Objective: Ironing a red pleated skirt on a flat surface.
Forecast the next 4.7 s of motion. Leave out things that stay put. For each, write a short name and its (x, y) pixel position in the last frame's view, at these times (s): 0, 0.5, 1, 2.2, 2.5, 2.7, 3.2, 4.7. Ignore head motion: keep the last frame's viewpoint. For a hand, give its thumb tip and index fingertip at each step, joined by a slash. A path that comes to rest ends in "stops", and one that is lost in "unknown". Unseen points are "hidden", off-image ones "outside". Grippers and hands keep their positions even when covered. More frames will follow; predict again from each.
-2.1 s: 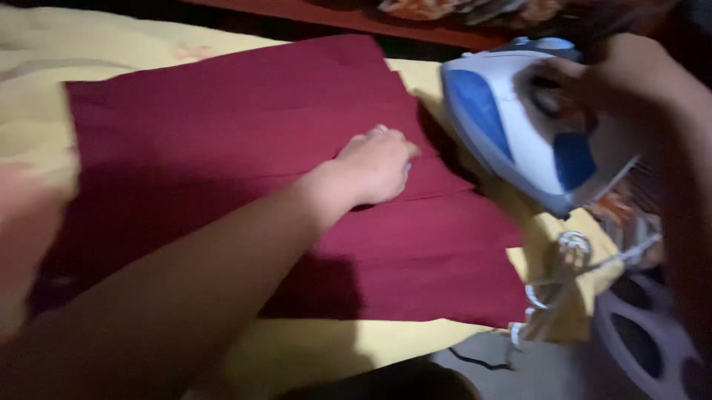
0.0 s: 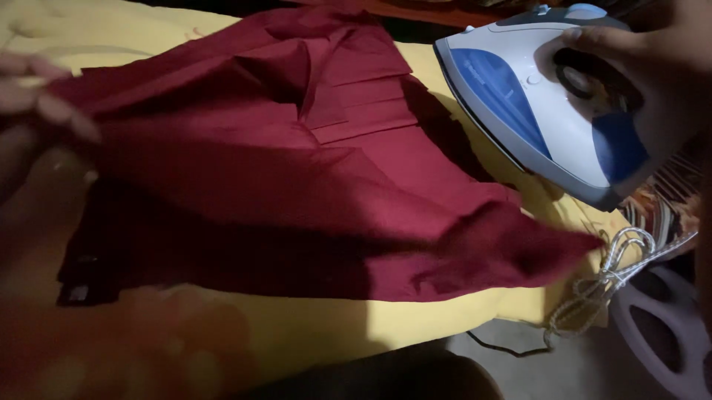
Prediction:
red pleated skirt: hidden (307, 198) (306, 204) (277, 220) (275, 212) (287, 212) (275, 225) (291, 214)
white and blue steam iron: (551, 106) (470, 123) (448, 125) (435, 179) (431, 182) (418, 181) (458, 180) hidden
right hand: (576, 58)/(571, 31) (474, 75)/(512, 64) (443, 91)/(492, 86) (419, 128)/(443, 132) (412, 138)/(432, 128) (373, 141)/(421, 123) (446, 143)/(473, 112) unknown

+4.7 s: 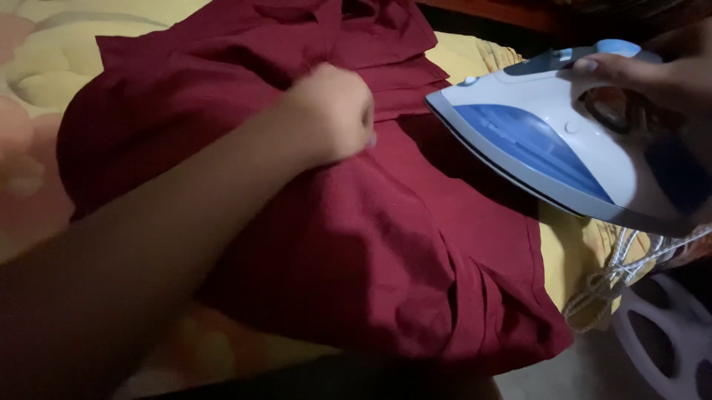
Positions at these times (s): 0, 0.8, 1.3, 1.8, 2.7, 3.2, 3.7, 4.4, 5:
white and blue steam iron: hidden (488, 162) (585, 161) (505, 107) (551, 111) (432, 100) (484, 108) (430, 86) (450, 73)
left hand: (367, 135)/(356, 124) (342, 114)/(343, 113) (347, 120)/(342, 113) (298, 67)/(310, 56) (323, 74)/(311, 61) (303, 34)/(294, 39) (314, 46)/(294, 33) (311, 54)/(282, 24) (309, 91)/(272, 55)

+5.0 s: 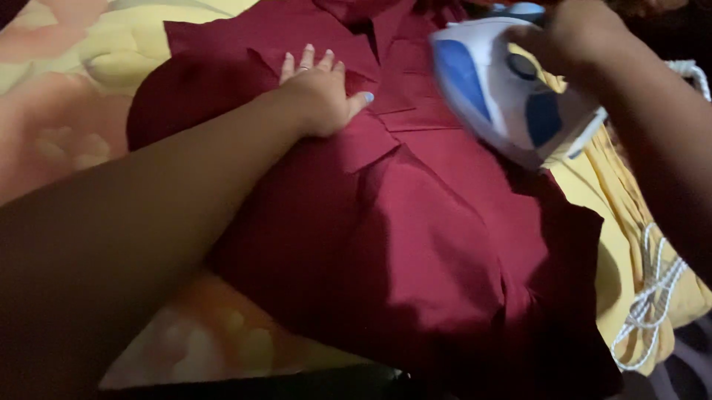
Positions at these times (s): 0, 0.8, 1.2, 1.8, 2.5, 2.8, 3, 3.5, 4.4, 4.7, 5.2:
red pleated skirt: (362, 194) (364, 189) (362, 182) (367, 185) (361, 177) (361, 181) (362, 179) (353, 184) (356, 183) (349, 184) (349, 189)
white and blue steam iron: (512, 89) (532, 89) (484, 93) (494, 99) (532, 72) (513, 97) (536, 100) (554, 93) (486, 110) (565, 130) (589, 88)
left hand: (371, 95)/(338, 57) (369, 101)/(343, 63) (373, 97)/(344, 59) (371, 100)/(343, 61) (370, 102)/(344, 62) (371, 102)/(343, 62) (373, 103)/(347, 65) (389, 117)/(381, 84) (358, 48)/(354, 42) (344, 61)/(339, 61) (349, 49)/(345, 54)
right hand: (510, 38)/(540, 39) (530, 39)/(555, 31) (487, 39)/(528, 63) (485, 41)/(532, 63) (531, 19)/outside (509, 47)/(550, 60) (536, 52)/(570, 65) (565, 40)/(577, 17) (478, 59)/(524, 50) (562, 80)/(610, 98) (636, 48)/(644, 38)

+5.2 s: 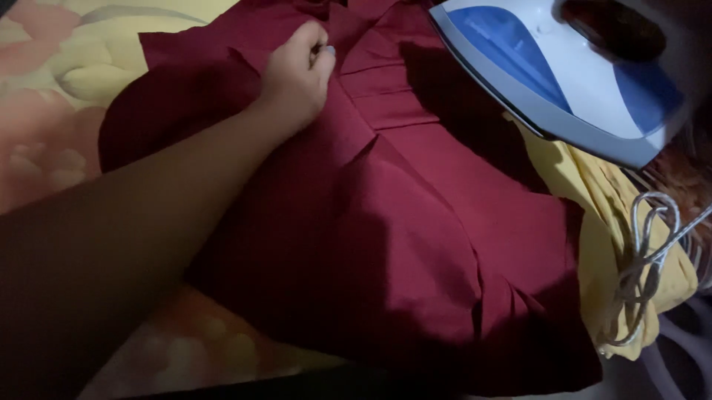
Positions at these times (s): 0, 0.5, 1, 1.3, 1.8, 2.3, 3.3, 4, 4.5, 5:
white and blue steam iron: (573, 69) (506, 90) (495, 88) (490, 74) (496, 77) (502, 91) (498, 76) (464, 75) (493, 77) (508, 50)
left hand: (327, 48)/(324, 53) (348, 60)/(345, 57) (366, 109)/(348, 76) (356, 101)/(339, 109) (357, 106)/(347, 109) (357, 109)/(356, 93) (359, 106)/(361, 87) (350, 68)/(345, 42) (335, 81)/(341, 46) (335, 70)/(335, 40)
right hand: (616, 25)/(624, 15) (507, 28)/(513, 27) (501, 19)/(514, 19) (484, 13)/(503, 13) (490, 21)/(518, 25) (492, 30)/(529, 47) (491, 19)/(535, 44) (455, 19)/(503, 31) (482, 21)/(516, 35) outside

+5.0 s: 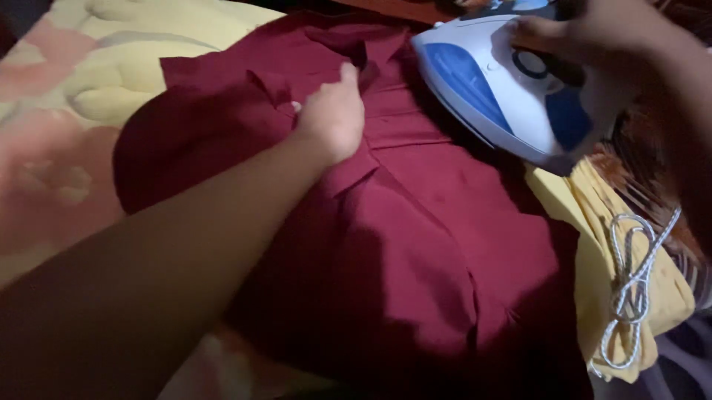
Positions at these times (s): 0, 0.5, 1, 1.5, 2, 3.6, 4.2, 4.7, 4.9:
red pleated skirt: (345, 206) (341, 206) (338, 210) (340, 211) (340, 208) (332, 204) (332, 201) (330, 208) (343, 207)
white and blue steam iron: (514, 86) (532, 129) (507, 144) (496, 150) (581, 133) (592, 137) (596, 142) (599, 147) (539, 146)
left hand: (349, 102)/(349, 74) (350, 102)/(343, 80) (348, 100)/(342, 79) (349, 88)/(338, 80) (346, 86)/(335, 79) (382, 94)/(370, 90) (392, 99)/(386, 83) (401, 83)/(372, 83) (404, 94)/(388, 87)
right hand: (517, 35)/(531, 3) (527, 88)/(567, 85) (521, 105)/(560, 62) (494, 129)/(531, 94) (581, 96)/(601, 50) (581, 89)/(604, 59) unknown

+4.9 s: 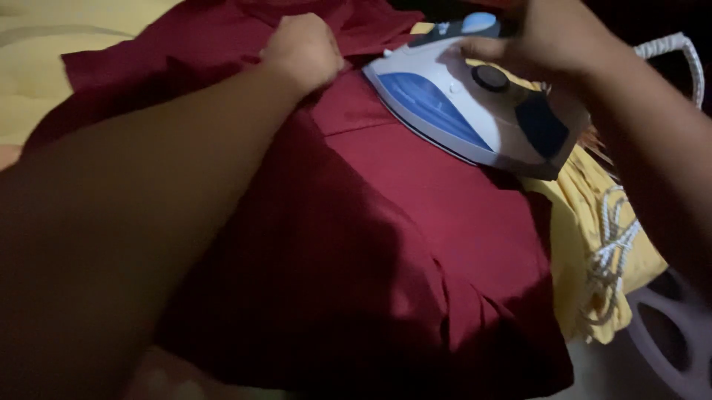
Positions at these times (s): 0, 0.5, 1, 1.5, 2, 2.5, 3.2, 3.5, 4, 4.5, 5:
red pleated skirt: (300, 189) (286, 195) (289, 189) (285, 181) (285, 181) (286, 193) (306, 193) (317, 184) (300, 190) stops
white and blue steam iron: (481, 100) (565, 78) (491, 87) (526, 80) (501, 88) (500, 95) (440, 70) (447, 70) (429, 66) (431, 67) (436, 78)
left hand: (345, 62)/(328, 56) (329, 87)/(329, 57) (331, 74)/(315, 49) (347, 56)/(368, 42) (343, 53)/(357, 9) (337, 89)/(329, 87) (271, 98)/(246, 63) (195, 56)/(178, 47) (73, 58)/(34, 49) (68, 66)/(31, 55) (74, 66)/(36, 56)
right hand: (460, 50)/outside (552, 32)/(578, 11) (482, 27)/outside (535, 11)/outside (508, 18)/(530, 3) (488, 44)/(537, 48) (422, 11)/(472, 23) (432, 15)/(464, 20) (414, 8)/(447, 7) (414, 16)/(452, 28) (415, 28)/(453, 41)

